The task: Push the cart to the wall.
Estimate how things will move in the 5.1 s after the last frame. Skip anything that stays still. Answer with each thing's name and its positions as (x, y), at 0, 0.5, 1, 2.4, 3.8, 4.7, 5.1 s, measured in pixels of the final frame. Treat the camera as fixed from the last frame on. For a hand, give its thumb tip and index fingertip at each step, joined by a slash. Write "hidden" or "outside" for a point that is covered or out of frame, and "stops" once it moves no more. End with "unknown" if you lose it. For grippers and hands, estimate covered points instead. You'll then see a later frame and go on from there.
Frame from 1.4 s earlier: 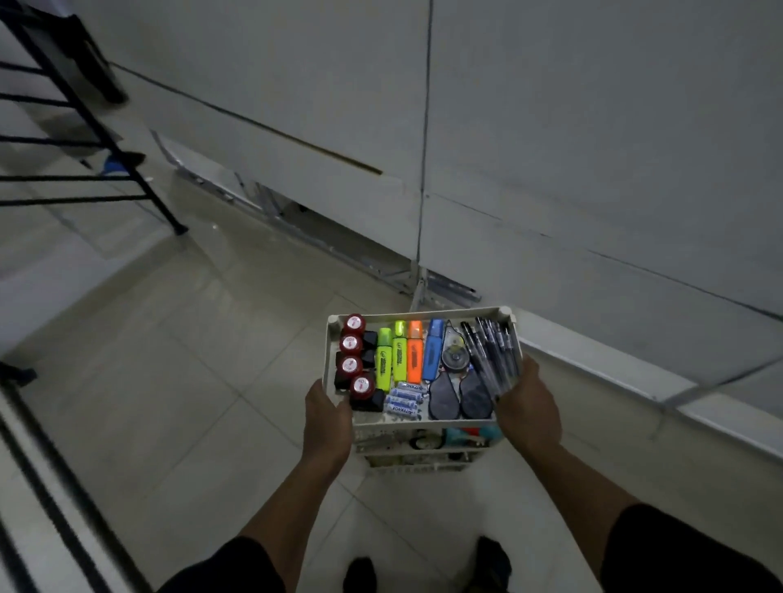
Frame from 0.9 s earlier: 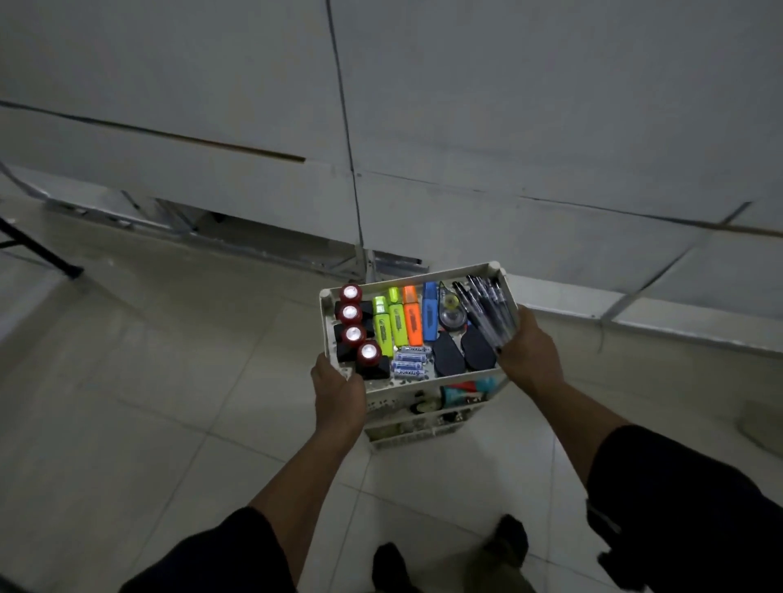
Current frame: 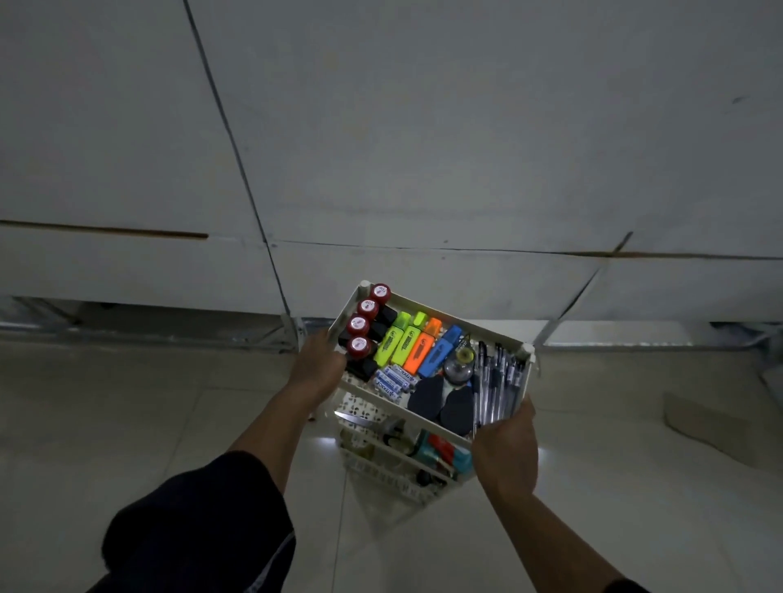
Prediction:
white tiered storage cart: (426, 391) (425, 385) (424, 363) (430, 324) (439, 295) (435, 288) (432, 287)
left hand: (340, 359)/(349, 336) (330, 359)/(333, 327) (352, 364)/(340, 332) (357, 240)/(359, 256) (375, 252)/(376, 257) (379, 222)/(381, 233) (371, 227)/(376, 237)
right hand: (495, 431)/(519, 400) (493, 411)/(509, 383) (494, 339)/(503, 328) (488, 326)/(513, 299) (500, 256)/(504, 228) (495, 244)/(508, 230) (492, 241)/(501, 226)

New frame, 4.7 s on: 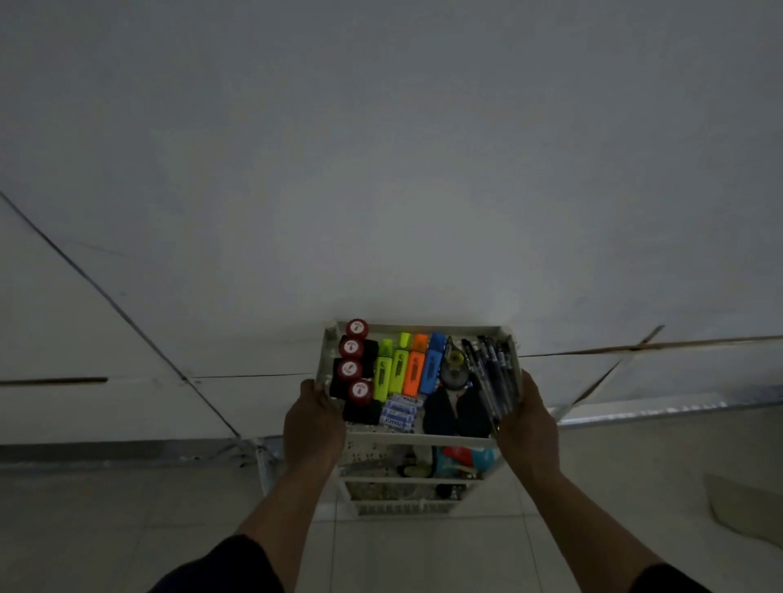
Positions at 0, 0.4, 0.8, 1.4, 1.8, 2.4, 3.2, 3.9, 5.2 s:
white tiered storage cart: (416, 413) (411, 413) (411, 405) (407, 404) (408, 402) (411, 396) (405, 395) (405, 395) (401, 423)
left hand: (318, 386)/(324, 398) (306, 397)/(316, 406) (311, 398)/(321, 405) (315, 391)/(324, 402) (316, 389)/(323, 402) (320, 388)/(326, 395) (341, 503)/(321, 464) (349, 520)/(327, 485) (372, 528)/(357, 491)
right hand: (489, 403)/(506, 379) (484, 397)/(495, 371) (489, 377)/(494, 360) (490, 384)/(500, 368) (487, 380)/(498, 368) (492, 376)/(496, 373) (505, 497)/(505, 450) (493, 520)/(498, 470) (459, 524)/(464, 483)

